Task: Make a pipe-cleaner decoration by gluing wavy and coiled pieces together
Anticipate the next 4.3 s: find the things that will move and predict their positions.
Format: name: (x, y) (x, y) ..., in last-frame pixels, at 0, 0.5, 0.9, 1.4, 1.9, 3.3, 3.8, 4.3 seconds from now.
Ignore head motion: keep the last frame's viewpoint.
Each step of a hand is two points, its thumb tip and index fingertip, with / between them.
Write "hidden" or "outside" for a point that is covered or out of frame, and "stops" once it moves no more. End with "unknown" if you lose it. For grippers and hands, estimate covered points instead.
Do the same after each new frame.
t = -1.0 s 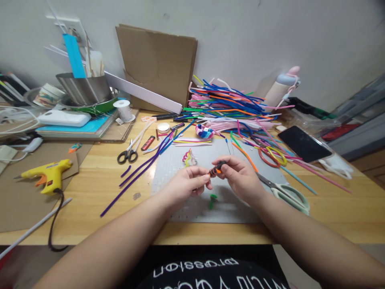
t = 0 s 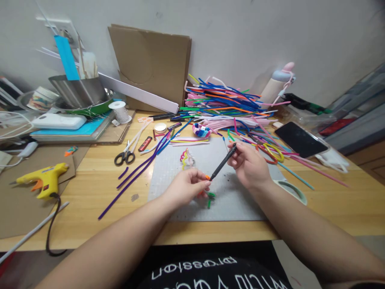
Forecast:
black pen: (222, 164) (219, 166) (205, 149) (197, 143) (196, 144) (207, 173) stops
orange pipe-cleaner coil: (208, 178) (200, 198) (200, 198) (193, 190) (205, 184) stops
dark blue pipe-cleaner piece: (226, 145) (226, 145) (226, 145) (226, 145) (225, 142) (209, 169) (211, 171) (207, 174)
left hand: (211, 183)/(207, 182) (203, 170)/(205, 172) (198, 165)/(202, 166) (194, 160)/(195, 159) (194, 161)/(197, 160) (207, 179)/(210, 175) (211, 178)/(211, 179) (211, 182)/(211, 180)
right hand: (238, 143)/(233, 146) (233, 146)/(227, 148) (236, 146)/(230, 148) (197, 202)/(195, 202) (227, 150)/(225, 146) (226, 167)/(213, 170) (225, 170)/(211, 173) (221, 174)/(208, 175)

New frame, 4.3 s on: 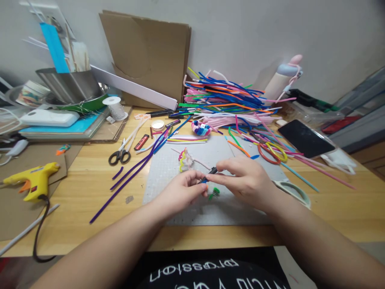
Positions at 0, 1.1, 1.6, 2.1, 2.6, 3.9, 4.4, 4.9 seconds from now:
black pen: (206, 178) (205, 179) (211, 196) (200, 171) (208, 189) (209, 186) (198, 178) (213, 195)
dark blue pipe-cleaner piece: (205, 181) (206, 180) (212, 189) (202, 173) (209, 189) (212, 185) (205, 181) (217, 195)
left hand: (210, 185)/(209, 183) (207, 183)/(206, 188) (212, 200)/(213, 202) (202, 177)/(202, 178) (202, 191)/(206, 193) (208, 189)/(211, 190) (199, 181)/(202, 181) (212, 198)/(214, 197)
right hand: (221, 177)/(207, 177) (219, 179)/(208, 179) (219, 182)/(216, 186) (211, 180)/(209, 185) (214, 185)/(211, 189) (214, 182)/(216, 184) (209, 185)/(212, 190) (217, 190)/(218, 189)

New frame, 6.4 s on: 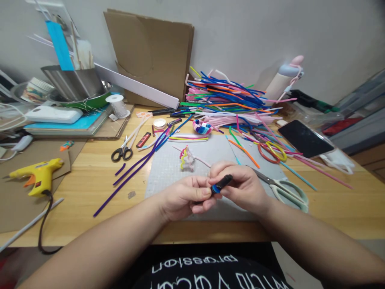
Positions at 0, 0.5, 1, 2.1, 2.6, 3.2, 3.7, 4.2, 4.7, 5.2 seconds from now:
black pen: (215, 189) (211, 173) (195, 192) (215, 163) (202, 148) (200, 158) (201, 174) (204, 177) (206, 177) (210, 192)
dark blue pipe-cleaner piece: (215, 189) (214, 172) (197, 191) (201, 190) stops
light blue pipe-cleaner piece: (232, 151) (232, 151) (232, 151) (232, 151) (230, 143) (218, 147) (205, 168) (206, 176) (207, 176) (213, 188)
left hand: (215, 193)/(219, 198) (214, 182)/(211, 179) (213, 177)/(207, 177) (207, 176)/(210, 176) (199, 164)/(201, 166) (200, 169)/(203, 163) (202, 174)/(207, 170) (208, 176)/(211, 181) (209, 179)/(209, 188) (211, 196)/(212, 201)
right hand: (218, 191)/(211, 186) (221, 171)/(214, 164) (209, 178)/(208, 174) (230, 149)/(226, 145) (234, 155)/(230, 148) (230, 151)/(221, 149) (227, 164)/(212, 165) (222, 171)/(208, 175) (222, 171)/(209, 175) (221, 181)/(218, 185)

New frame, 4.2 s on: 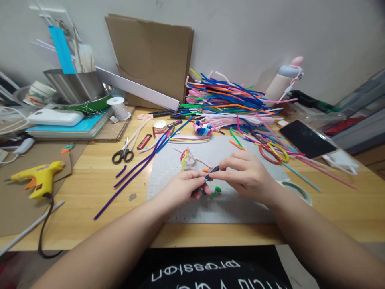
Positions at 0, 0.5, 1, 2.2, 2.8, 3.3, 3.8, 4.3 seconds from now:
black pen: (206, 179) (208, 179) (212, 194) (206, 181) (201, 165) (202, 175) (207, 173) (202, 176)
light blue pipe-cleaner piece: (208, 177) (209, 178) (215, 190) (209, 180) (204, 169) (207, 176) (209, 173) (206, 176)
left hand: (209, 178)/(212, 183) (210, 181)/(211, 190) (213, 198)/(214, 203) (203, 185)/(205, 185) (202, 171)/(202, 173) (201, 179)/(202, 179) (206, 178)/(209, 179) (200, 180)/(203, 181)
right hand: (223, 173)/(210, 176) (224, 173)/(211, 177) (223, 183)/(220, 187) (218, 183)/(213, 186) (212, 177)/(207, 179) (215, 183)/(213, 183) (212, 174)/(212, 177) (213, 182)/(213, 185)

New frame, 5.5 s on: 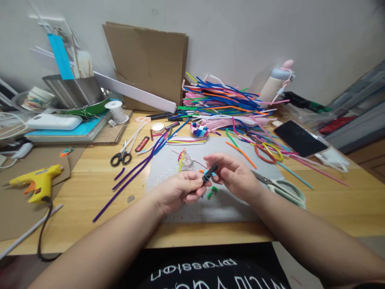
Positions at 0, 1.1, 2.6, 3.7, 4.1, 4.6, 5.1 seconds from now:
black pen: (206, 176) (205, 178) (202, 178) (198, 176) (199, 176) (201, 179) (205, 183)
left hand: (205, 181)/(208, 186) (205, 182)/(209, 188) (197, 182)/(200, 181) (199, 180)/(201, 179) (198, 180)/(201, 179) (195, 182)/(196, 183) (198, 185)/(200, 186)
right hand: (221, 173)/(207, 160) (211, 175)/(207, 177) (204, 178)/(208, 179) (208, 177)/(199, 174) (206, 179)/(198, 175) (206, 182)/(202, 182) (204, 189)/(205, 187)

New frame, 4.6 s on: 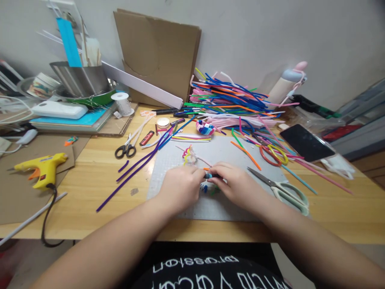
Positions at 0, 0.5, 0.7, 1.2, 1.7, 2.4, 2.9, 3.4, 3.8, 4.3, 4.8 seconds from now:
black pen: (207, 176) (210, 180) (206, 171) (209, 173) (220, 167) (229, 144) (202, 164) (162, 134) (141, 119) stops
light blue pipe-cleaner piece: (208, 176) (211, 180) (209, 171) (212, 172) (199, 187) (199, 175) (202, 176) (207, 178) (207, 178) (210, 170) (218, 164)
left hand: (200, 179)/(201, 180) (203, 182)/(205, 182) (201, 176)/(203, 175) (211, 174)/(210, 172) (212, 178)/(208, 179) (200, 176)/(204, 170) (209, 156)/(210, 164) unknown
right hand: (212, 179)/(207, 179) (209, 186)/(210, 184) (210, 179)/(207, 170) (212, 172)/(210, 169) (236, 152)/(238, 151) (236, 159)/(238, 157) (220, 184)/(221, 179) (225, 157)/(222, 156) (214, 170)/(210, 170) (210, 175)/(205, 170) (220, 173)/(210, 166)

